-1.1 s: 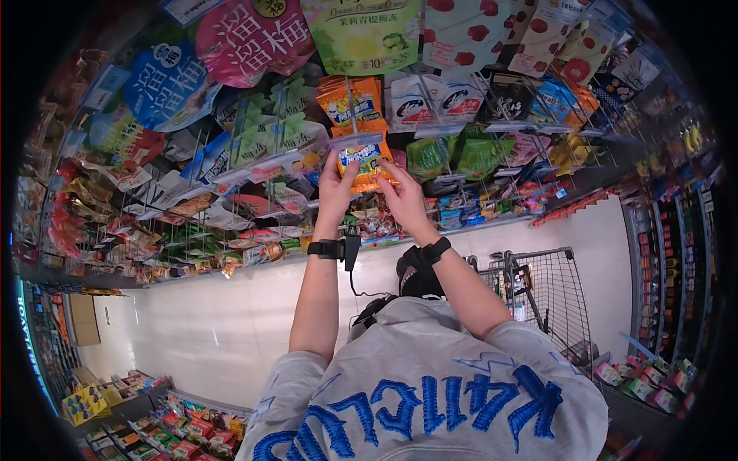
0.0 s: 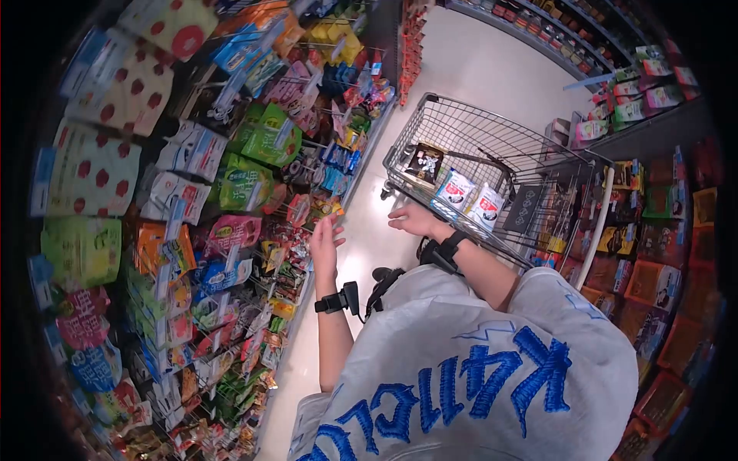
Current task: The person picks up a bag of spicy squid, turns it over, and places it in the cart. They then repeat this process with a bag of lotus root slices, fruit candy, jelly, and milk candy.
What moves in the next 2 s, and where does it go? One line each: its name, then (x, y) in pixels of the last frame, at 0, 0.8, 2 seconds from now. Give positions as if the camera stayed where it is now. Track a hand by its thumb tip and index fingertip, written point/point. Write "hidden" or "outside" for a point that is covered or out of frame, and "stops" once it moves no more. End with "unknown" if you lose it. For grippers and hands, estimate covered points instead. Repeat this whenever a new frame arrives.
blue and white milk candy bag: (454, 191) (454, 191) (462, 167)
left hand: (326, 219)/(334, 215) (460, 176)/(457, 179) (466, 147)/(459, 152)
right hand: (391, 224)/(390, 218) (481, 193)/(478, 197) (471, 149)/(461, 154)

